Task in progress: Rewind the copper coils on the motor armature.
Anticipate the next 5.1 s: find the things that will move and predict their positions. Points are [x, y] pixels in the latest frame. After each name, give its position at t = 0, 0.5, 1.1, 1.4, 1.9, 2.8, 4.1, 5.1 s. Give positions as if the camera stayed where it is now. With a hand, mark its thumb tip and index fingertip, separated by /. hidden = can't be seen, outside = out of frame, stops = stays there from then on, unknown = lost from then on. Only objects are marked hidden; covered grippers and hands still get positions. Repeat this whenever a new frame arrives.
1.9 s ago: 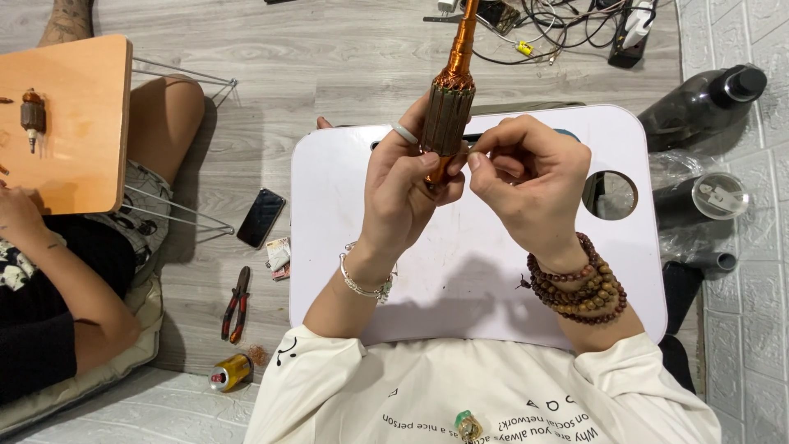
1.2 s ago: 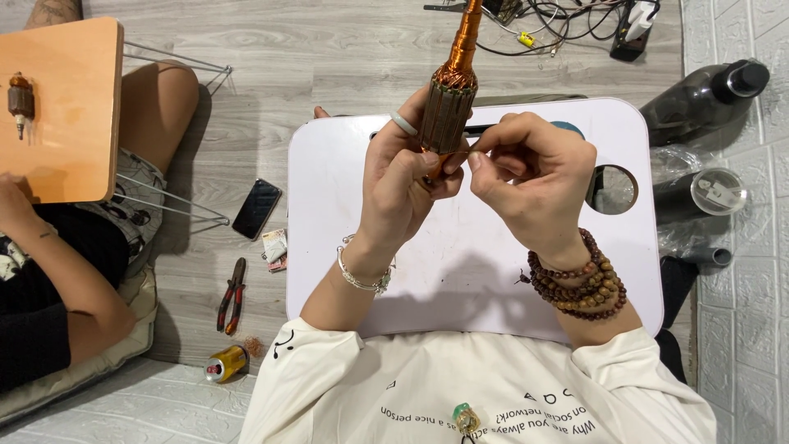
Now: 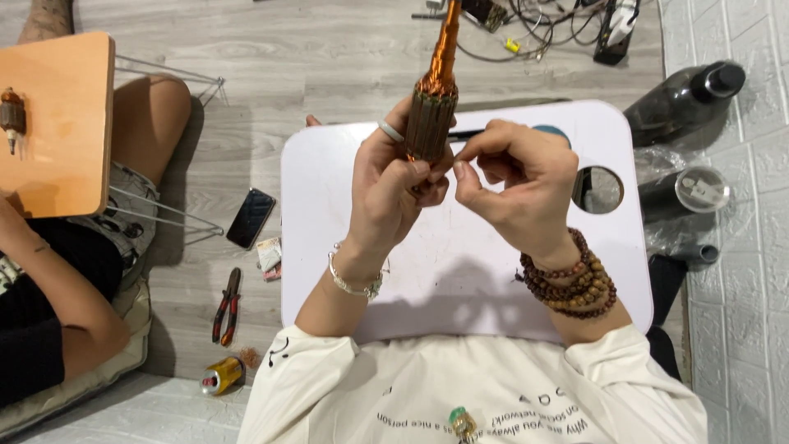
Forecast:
copper-wound motor armature: [432, 120] [440, 124] [440, 124] [436, 121] [445, 123] [437, 122] [444, 132] [437, 134]
left hand: [425, 170]/[435, 94] [419, 142]/[438, 91] [410, 137]/[439, 104] [406, 135]/[435, 103] [430, 149]/[450, 107] [434, 146]/[440, 106] [423, 181]/[444, 106] [421, 185]/[438, 107]
right hand: [457, 159]/[463, 159] [456, 164]/[467, 165] [468, 159]/[474, 158] [469, 161]/[472, 159] [476, 169]/[469, 160] [460, 161]/[465, 162] [461, 173]/[471, 170] [459, 173]/[471, 174]

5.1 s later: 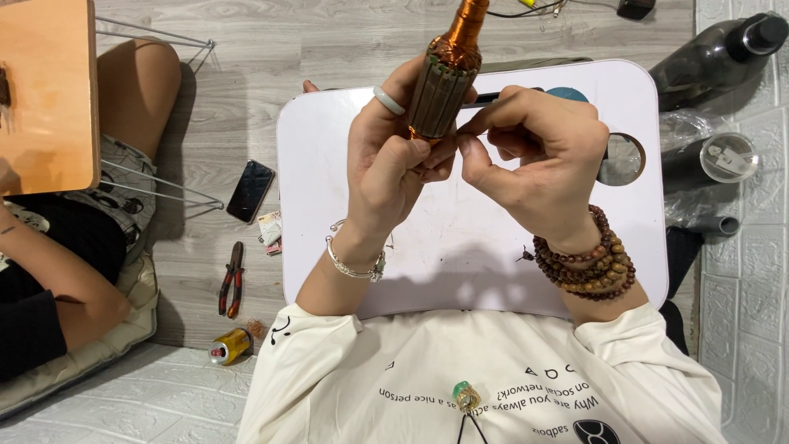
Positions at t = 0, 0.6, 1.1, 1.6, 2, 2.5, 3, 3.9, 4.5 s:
copper-wound motor armature: [443, 90] [455, 89] [468, 81] [488, 82] [512, 114] [515, 134] [467, 108] [448, 63] [484, 74]
thin copper wire strand: hidden [467, 127] [490, 114] [524, 107] [584, 79] [591, 54] [596, 88] [451, 124] [491, 112]
left hand: [424, 149]/[444, 58] [431, 140]/[448, 50] [445, 136]/[461, 35] [469, 140]/[465, 40] [479, 162]/[489, 65] [469, 177]/[504, 93] [424, 154]/[461, 72] [436, 122]/[423, 19] [463, 127]/[461, 37]
right hand: [467, 135]/[480, 136] [492, 134]/[492, 125] [508, 106]/[513, 106] [563, 99]/[565, 101] [624, 67]/[629, 67] [631, 33]/[626, 16] [630, 75]/[637, 68] [462, 127]/[467, 124] [519, 107]/[516, 107]

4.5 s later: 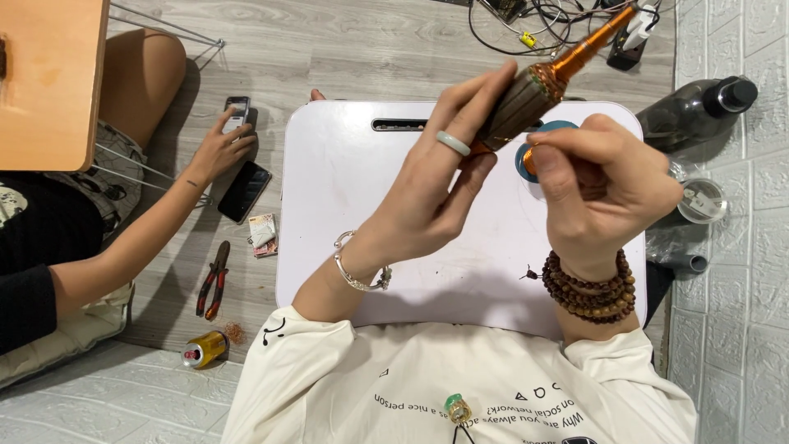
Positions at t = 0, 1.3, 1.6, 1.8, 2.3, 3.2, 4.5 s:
copper-wound motor armature: [519, 106] [547, 138] [539, 136] [524, 121] [501, 80] [504, 83] [517, 100]
thin copper wire strand: [518, 141] [614, 94] [610, 88] [578, 75] [544, 101] [473, 155] hidden
left hand: [492, 151]/[504, 72] [500, 167]/[531, 106] [495, 159]/[533, 107] [478, 147]/[510, 89] [462, 124]/[479, 50] [461, 129]/[473, 49] [461, 132]/[496, 65]
right hand: [545, 139]/[541, 138] [645, 74]/[648, 78] [657, 51]/[642, 66] [592, 58]/[590, 60] [508, 165]/[515, 94] [484, 158]/[486, 162] [500, 143]/[505, 143]

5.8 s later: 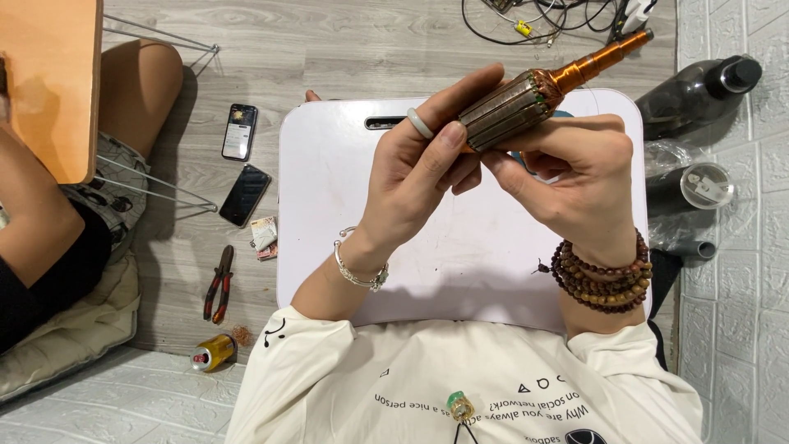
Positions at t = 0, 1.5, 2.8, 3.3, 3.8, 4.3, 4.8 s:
copper-wound motor armature: [509, 110] [689, 144] [471, 96] [481, 93] [482, 103] stops
left hand: [458, 130]/[494, 73] [645, 129]/[697, 105] [433, 119]/[463, 62] [447, 130]/[474, 69] [441, 125]/[469, 78] [429, 118]/[463, 75] [431, 118]/[464, 76]
right hand: [489, 146]/[489, 152] [667, 159]/[699, 155] [469, 138]/[484, 140] [471, 137]/[495, 145] [461, 141]/[489, 152] stops

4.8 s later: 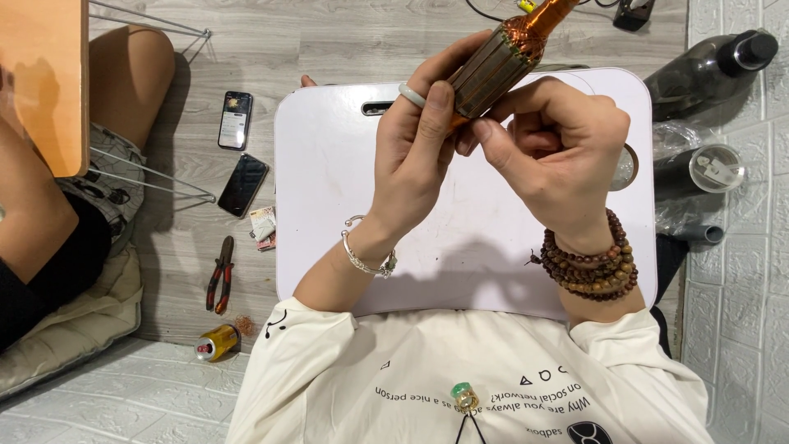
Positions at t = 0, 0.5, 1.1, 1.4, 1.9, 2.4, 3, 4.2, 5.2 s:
copper-wound motor armature: [496, 70] [495, 66] [495, 69] [489, 67] [492, 72] [482, 65] [487, 69] [485, 82] [477, 83]
left hand: [445, 90]/[480, 43] [456, 101]/[477, 35] [454, 117]/[479, 33] [451, 112]/[469, 32] [452, 114]/[477, 37] [445, 98]/[462, 32] [454, 106]/[468, 35] [460, 115]/[471, 54] [432, 97]/[476, 65]
right hand: [480, 116]/[502, 126] [482, 119]/[501, 125] [490, 117]/[508, 124] [486, 117]/[508, 128] [486, 121]/[505, 125] [490, 120]/[506, 127] [485, 124]/[488, 120] [480, 137]/[493, 127] [471, 130]/[483, 133]

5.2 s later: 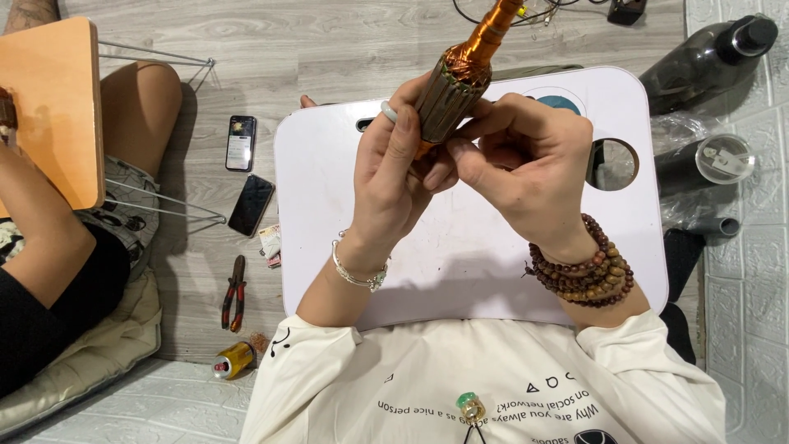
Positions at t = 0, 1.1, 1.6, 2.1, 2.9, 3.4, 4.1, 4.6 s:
copper-wound motor armature: [451, 96] [462, 90] [449, 84] [448, 87] [452, 89] [442, 97] [458, 85] [460, 82]
left hand: [408, 113]/[451, 78] [433, 119]/[456, 70] [421, 114]/[441, 65] [407, 104]/[455, 76] [409, 99]/[451, 71] [398, 99]/[435, 72] [431, 113]/[449, 72] [428, 122]/[449, 64]
right hand: [450, 141]/[462, 144] [456, 139]/[465, 152] [461, 127]/[477, 143] [458, 127]/[476, 143] [452, 134]/[463, 143] [447, 139]/[464, 148] [458, 131]/[475, 144] [464, 130]/[479, 147]

